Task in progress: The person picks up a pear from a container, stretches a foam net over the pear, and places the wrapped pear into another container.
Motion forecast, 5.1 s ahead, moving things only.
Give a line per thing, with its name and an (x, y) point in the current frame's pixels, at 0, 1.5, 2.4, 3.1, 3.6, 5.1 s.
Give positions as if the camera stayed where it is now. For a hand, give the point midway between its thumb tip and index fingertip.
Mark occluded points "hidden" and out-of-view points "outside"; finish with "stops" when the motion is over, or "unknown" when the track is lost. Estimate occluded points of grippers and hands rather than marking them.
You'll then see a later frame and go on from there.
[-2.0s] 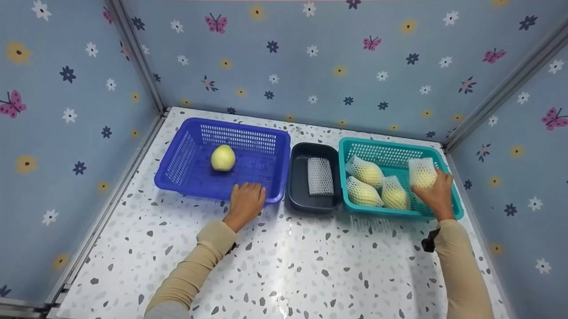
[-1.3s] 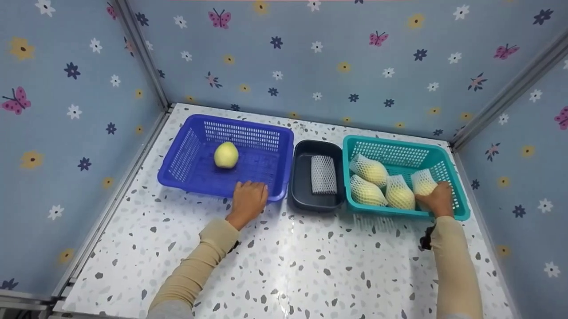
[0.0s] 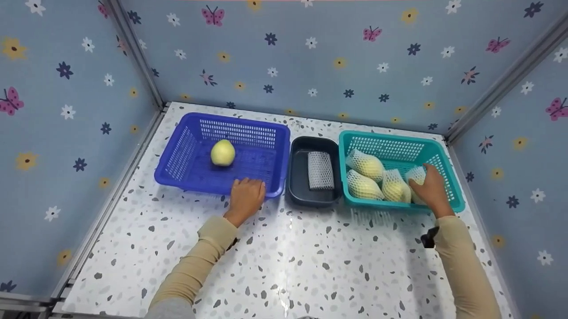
yellow pear: (223, 153) (223, 153) (223, 153) (226, 151) (229, 151) (282, 172)
left hand: (255, 182) (256, 182) (216, 132) (221, 148) (226, 152) (278, 168)
right hand: (410, 167) (345, 193) stops

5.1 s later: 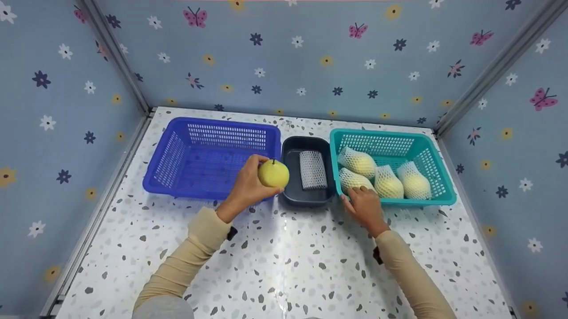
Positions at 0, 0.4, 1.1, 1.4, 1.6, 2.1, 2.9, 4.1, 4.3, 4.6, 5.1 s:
yellow pear: (273, 175) (291, 198) (298, 214) (299, 214) (299, 215) (301, 216) (300, 221) (301, 227) stops
left hand: (269, 171) (287, 195) (294, 213) (295, 213) (296, 213) (297, 214) (296, 221) stops
right hand: (339, 192) (340, 192) (339, 191) (325, 191) (307, 203) (295, 211) (295, 217) (303, 177) (302, 174) (301, 174) (297, 174)

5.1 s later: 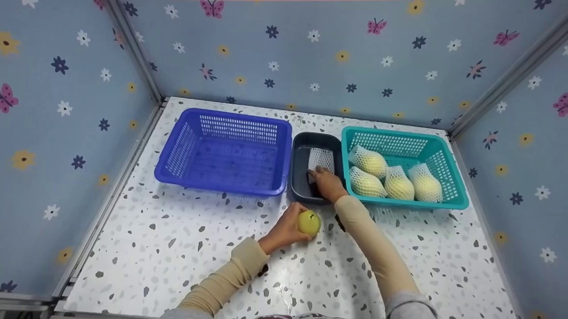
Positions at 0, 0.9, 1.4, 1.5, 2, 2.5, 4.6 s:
white foam net: (320, 163) (317, 169) (326, 177) (329, 179) (335, 191) (326, 195) (327, 213)
left hand: (302, 221) (302, 221) (302, 220) (302, 219) (303, 205) (301, 188) (310, 186)
right hand: (306, 171) (317, 159) (332, 161) (335, 163) (344, 174) (333, 177) (312, 190)

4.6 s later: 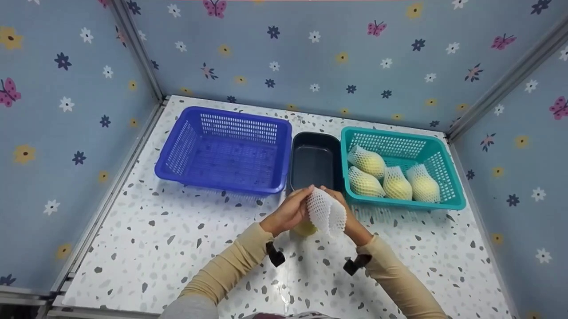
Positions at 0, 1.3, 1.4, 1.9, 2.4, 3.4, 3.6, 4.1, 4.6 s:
white foam net: (326, 211) (311, 210) (311, 212) (307, 217) (305, 219) stops
left hand: (310, 184) (299, 189) (298, 191) (294, 198) (291, 202) stops
right hand: (311, 188) (312, 191) (311, 193) (310, 201) (309, 203) (310, 203) (310, 203) (311, 204) (314, 208)

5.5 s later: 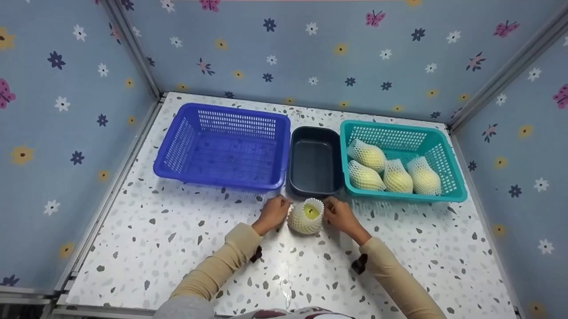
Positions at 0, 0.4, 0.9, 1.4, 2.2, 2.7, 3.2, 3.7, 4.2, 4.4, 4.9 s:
yellow pear: (306, 218) (307, 219) (308, 218) (313, 208) (319, 196) (347, 168) (389, 144) (407, 142) (401, 146) (397, 150) (394, 154)
white foam net: (306, 217) (307, 218) (308, 217) (313, 207) (319, 195) (347, 166) (388, 141) (405, 140) (399, 144) (394, 147) (391, 151)
left hand: (282, 200) (288, 205) (290, 205) (294, 195) (300, 185) (292, 175) (267, 167) (260, 173) stops
right hand: (316, 203) (309, 210) (300, 216) (303, 206) (309, 193) (341, 165) (381, 141) (403, 140) (400, 144) (396, 146) (390, 152)

